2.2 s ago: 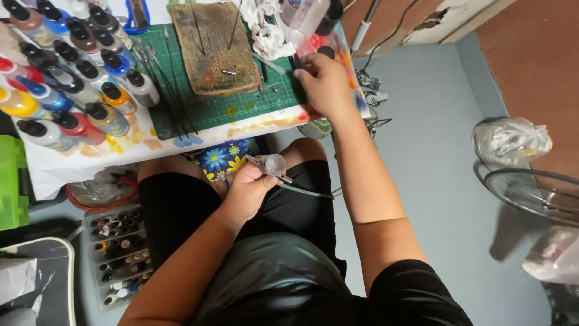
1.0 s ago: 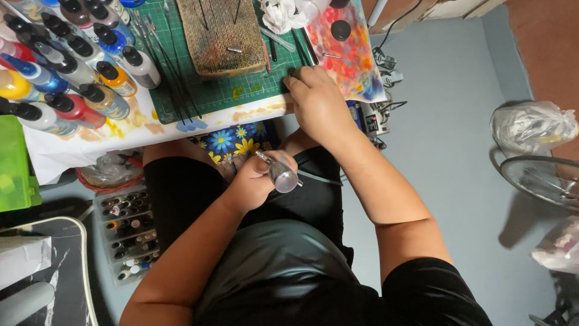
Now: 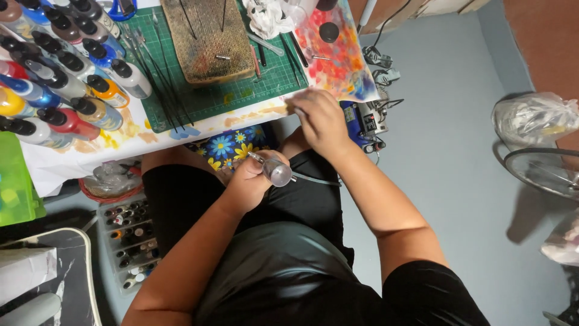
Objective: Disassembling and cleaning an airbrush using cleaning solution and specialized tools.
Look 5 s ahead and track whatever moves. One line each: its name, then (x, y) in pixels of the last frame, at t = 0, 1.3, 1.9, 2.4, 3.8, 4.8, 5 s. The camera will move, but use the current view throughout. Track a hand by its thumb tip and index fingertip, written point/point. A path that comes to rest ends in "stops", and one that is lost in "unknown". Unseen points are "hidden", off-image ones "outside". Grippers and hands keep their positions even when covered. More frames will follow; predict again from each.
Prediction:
silver airbrush with clear cup: (273, 168) (288, 174) (297, 173) (294, 172) (295, 181) (292, 183) (290, 184)
small black-handled tool: (299, 111) (328, 182) hidden hidden hidden hidden hidden
left hand: (288, 171)/(288, 166) (298, 176)/(298, 173) (299, 173)/(299, 166) (300, 175)/(300, 170) (302, 177)/(300, 178) (305, 186)/(303, 182) (303, 188)/(301, 182)
right hand: (293, 108)/(289, 99) (313, 181)/(313, 180) (308, 177)/(308, 177) (305, 181)/(309, 176) (311, 184)/(316, 179) (313, 188)/(316, 186) (317, 190)/(315, 190)

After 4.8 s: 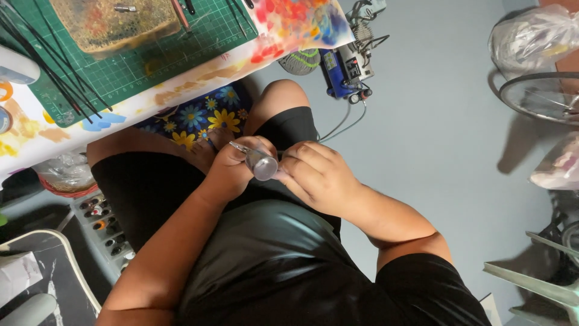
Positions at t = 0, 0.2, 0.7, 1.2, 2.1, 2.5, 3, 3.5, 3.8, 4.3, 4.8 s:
silver airbrush with clear cup: (258, 161) (256, 162) (260, 162) (269, 156) (269, 154) (266, 161) (271, 156) (270, 158) (268, 155) (272, 154) (275, 155)
left hand: (274, 162)/(270, 158) (272, 164)/(269, 158) (277, 166)/(272, 160) (277, 157)/(276, 150) (282, 159)/(280, 159) (281, 160)/(276, 164) (279, 154)/(273, 159) (278, 152)/(273, 154) (283, 152)/(278, 154) (286, 156)/(280, 149) (288, 156)/(283, 149)
right hand: (276, 170)/(281, 165) (281, 171)/(281, 171) (288, 162)/(287, 158) (286, 157)/(285, 149) (283, 160)/(282, 154) (291, 165)/(293, 160) (284, 160)/(287, 152) (284, 159)/(289, 155) (285, 154)/(289, 149) (291, 152)/(295, 149) (294, 152)/(296, 149)

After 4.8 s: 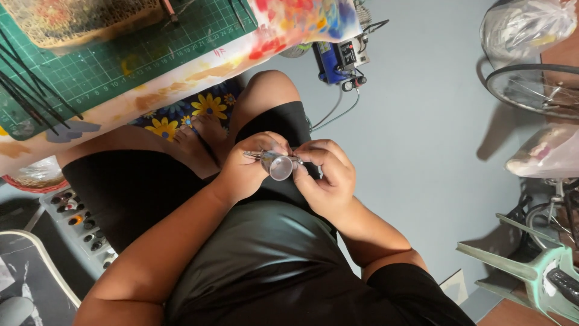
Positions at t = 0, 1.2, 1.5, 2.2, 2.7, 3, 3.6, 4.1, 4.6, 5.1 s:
silver airbrush with clear cup: (275, 161) (284, 165) (289, 166) (306, 163) (308, 167) (301, 166) (293, 172) (290, 175) stops
small black-handled tool: (310, 168) (312, 179) (313, 180) hidden hidden hidden (324, 185) (323, 186) (323, 188) (324, 191)
left hand: (289, 162)/(284, 154) (293, 165)/(288, 158) (296, 164)/(290, 161) (301, 168)/(299, 162) (301, 168)/(297, 166) (302, 169)/(297, 163) (303, 173)/(292, 178) (305, 172)/(298, 176) (305, 173)/(300, 174) (307, 175)/(304, 174)
right hand: (298, 160)/(300, 157) (302, 164)/(303, 165) (304, 167)/(309, 170) (318, 160)/(323, 168) (311, 163)/(320, 170) (309, 166)/(316, 171) (306, 179)/(309, 176) (307, 181)/(310, 179) (310, 182)/(310, 180) (314, 184)/(314, 180)

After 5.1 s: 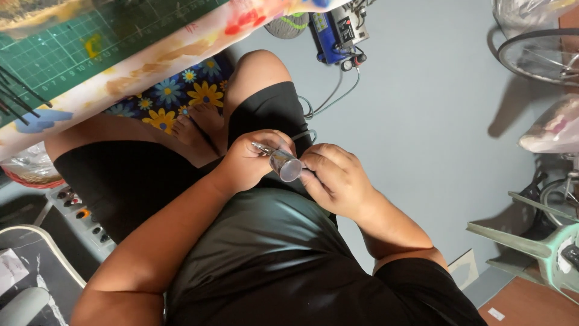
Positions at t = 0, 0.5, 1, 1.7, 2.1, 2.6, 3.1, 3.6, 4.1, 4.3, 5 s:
silver airbrush with clear cup: (281, 163) (286, 157) (290, 154) (325, 139) (332, 139) (330, 137) (332, 114) (326, 73) (325, 87) (327, 95) (325, 101)
small black-handled tool: (312, 174) (320, 172) (327, 171) (359, 153) (363, 153) (358, 154) (353, 136) (349, 87) hidden hidden hidden
left hand: (296, 158)/(293, 158) (296, 155)/(292, 155) (305, 154)/(303, 150) (331, 141)/(332, 135) (338, 140)/(332, 137) (334, 140)/(328, 138) (335, 126)/(330, 120) (326, 88)/(327, 82) (330, 97)/(333, 90) (332, 103)/(332, 96) (332, 109)/(331, 104)
right hand: (301, 167)/(302, 163) (305, 163)/(309, 161) (315, 163)/(314, 160) (347, 143)/(347, 141) (352, 142)/(350, 139) (347, 137)/(347, 142) (338, 124)/(347, 133) (334, 85)/(337, 89) (332, 101)/(338, 102) (332, 110)/(338, 108) (336, 114)/(340, 111)

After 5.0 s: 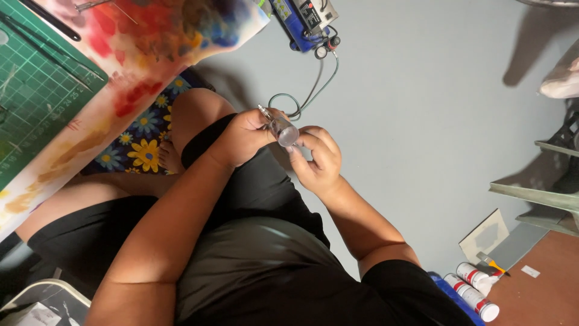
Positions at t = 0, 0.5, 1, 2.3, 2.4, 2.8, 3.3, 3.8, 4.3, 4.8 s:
silver airbrush with clear cup: (280, 127) (279, 130) (279, 132) (285, 128) (286, 122) (282, 115) (283, 110) (284, 108) (282, 110) (272, 102)
small black-handled tool: hidden hidden (306, 155) (306, 152) (304, 148) (305, 136) (308, 127) (310, 127) (305, 130) (299, 129)
left hand: (289, 134)/(287, 128) (286, 136)/(285, 131) (285, 138)/(284, 131) (288, 134)/(287, 128) (288, 130)/(290, 121) (287, 127)/(291, 115) (286, 120)/(289, 114) (286, 120)/(287, 115) (285, 119)/(289, 115) (274, 113)/(284, 99)
right hand: (290, 144)/(294, 140) (291, 144)/(293, 141) (294, 145)/(298, 146) (295, 138)/(298, 140) (294, 136)/(298, 139) (288, 128)/(294, 133) (284, 122)/(293, 127) (288, 121)/(300, 129) (285, 120)/(293, 130) (280, 116)/(283, 119)

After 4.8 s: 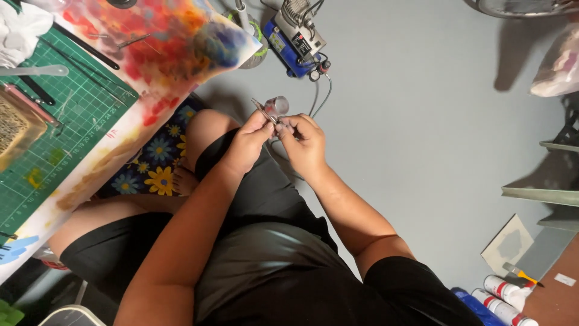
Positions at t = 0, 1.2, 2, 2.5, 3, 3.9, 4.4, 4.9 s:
silver airbrush with clear cup: (271, 113) (263, 115) (273, 98) (273, 108) (268, 123) (270, 123) (273, 115) (271, 115)
small black-handled tool: (296, 134) (312, 80) hidden hidden (286, 139) (293, 142) (292, 137) hidden
left hand: (273, 123)/(281, 111) (273, 127)/(274, 122) (280, 107)/(282, 111) (278, 116)/(282, 112) (273, 127)/(284, 125) (270, 128)/(279, 127) (274, 125)/(282, 111) (273, 124)/(282, 113)
right hand: (278, 124)/(281, 126) (306, 81)/(311, 67) (310, 62)/(317, 41) (291, 115)/(292, 107) (274, 135)/(278, 132) (273, 133)/(281, 139) (277, 128)/(280, 126) (277, 127)/(281, 125)

